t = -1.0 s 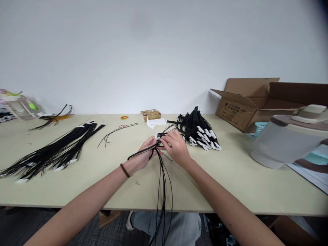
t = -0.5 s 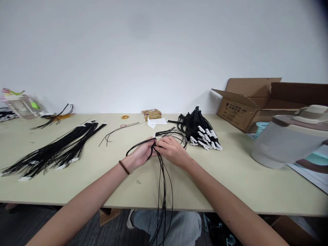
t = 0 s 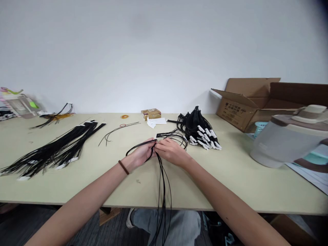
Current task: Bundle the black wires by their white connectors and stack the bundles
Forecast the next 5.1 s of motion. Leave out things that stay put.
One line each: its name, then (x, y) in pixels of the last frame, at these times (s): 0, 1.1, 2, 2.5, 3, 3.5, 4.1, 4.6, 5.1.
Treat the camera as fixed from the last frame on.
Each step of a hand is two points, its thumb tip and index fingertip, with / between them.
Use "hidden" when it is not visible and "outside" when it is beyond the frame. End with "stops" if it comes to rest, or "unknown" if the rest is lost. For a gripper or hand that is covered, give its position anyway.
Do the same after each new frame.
left hand: (159, 142)/(158, 141) (154, 139)/(155, 139) (157, 137)/(157, 139) (156, 136)/(156, 139) (156, 135)/(152, 140) (156, 136)/(154, 141) (159, 138)/(157, 143) (155, 138)/(157, 139) (154, 137)/(155, 137)
right hand: (158, 150)/(158, 152) (201, 118)/(196, 118) (163, 140)/(165, 145) (163, 140)/(164, 144) (164, 140)/(164, 144) (164, 139)/(164, 144) (163, 139)/(164, 143) (185, 127)/(181, 126) (164, 143)/(157, 142)

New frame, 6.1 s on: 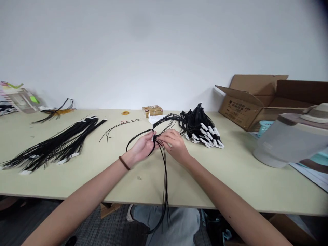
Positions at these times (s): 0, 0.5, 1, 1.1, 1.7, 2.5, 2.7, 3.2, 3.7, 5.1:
left hand: (156, 132)/(156, 134) (154, 134)/(154, 134) (157, 134)/(159, 134) (157, 134)/(159, 134) (157, 134)/(158, 135) (161, 135)/(158, 139) (161, 135)/(158, 141) (161, 136)/(159, 140) (162, 136)/(160, 140) (160, 141)/(162, 141)
right hand: (162, 139)/(158, 140) (208, 115)/(202, 118) (168, 135)/(165, 135) (168, 135)/(166, 135) (169, 134)/(166, 135) (166, 135)/(165, 138) (166, 136)/(165, 139) (166, 136)/(165, 139) (166, 136)/(165, 139) (159, 146)/(156, 149)

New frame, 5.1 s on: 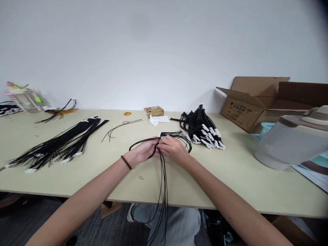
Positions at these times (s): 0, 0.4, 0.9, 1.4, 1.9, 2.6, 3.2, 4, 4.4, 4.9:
left hand: (161, 142)/(163, 142) (158, 139)/(160, 139) (159, 137)/(158, 138) (160, 135)/(159, 137) (159, 133)/(155, 139) (163, 137)/(158, 142) (162, 135)/(159, 140) (156, 134)/(159, 135) (155, 133)/(157, 133) (159, 135)/(161, 136)
right hand: (160, 147)/(157, 150) (183, 123)/(181, 126) (170, 134)/(169, 136) (168, 137)/(168, 142) (168, 137)/(168, 141) (166, 139)/(166, 142) (167, 136)/(167, 139) (168, 139)/(164, 136) (168, 140)/(164, 139) (164, 143)/(163, 145)

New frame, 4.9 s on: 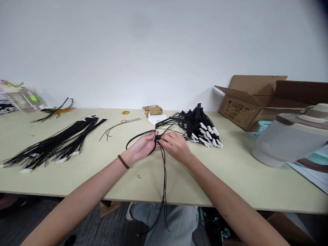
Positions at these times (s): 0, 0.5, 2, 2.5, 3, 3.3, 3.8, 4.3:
right hand: (162, 141)/(161, 144) (162, 141)/(161, 143) (166, 136)/(164, 137) (168, 134)/(167, 135) (169, 133)/(168, 134) (169, 133)/(168, 133) (165, 136)/(164, 138) (165, 136)/(165, 139)

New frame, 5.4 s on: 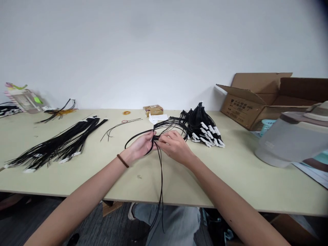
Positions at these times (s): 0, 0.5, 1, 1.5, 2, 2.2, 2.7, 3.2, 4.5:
right hand: (161, 144)/(158, 146) (159, 146)/(157, 148) (159, 147)/(158, 148) (163, 136)/(160, 136) (184, 122)/(181, 121) (165, 135)/(165, 137) (165, 136)/(165, 138) (166, 136)/(166, 140) (165, 136)/(166, 141)

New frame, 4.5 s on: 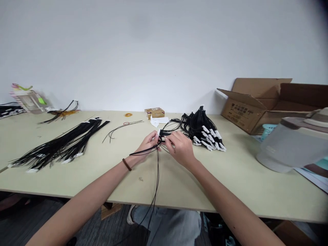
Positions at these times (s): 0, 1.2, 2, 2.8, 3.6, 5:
black wire harness with white connectors: (158, 144) (159, 143) (156, 140) (153, 140) (157, 140) (158, 143)
left hand: (162, 136)/(160, 141) (161, 137)/(162, 139) (155, 135)/(156, 135) (154, 135)/(155, 135) (160, 137)/(161, 138) (161, 137)/(162, 140)
right hand: (167, 139)/(167, 144) (167, 138)/(168, 139) (167, 144)/(161, 143) (201, 120)/(196, 122) (169, 139)/(166, 140) (168, 139)/(166, 140)

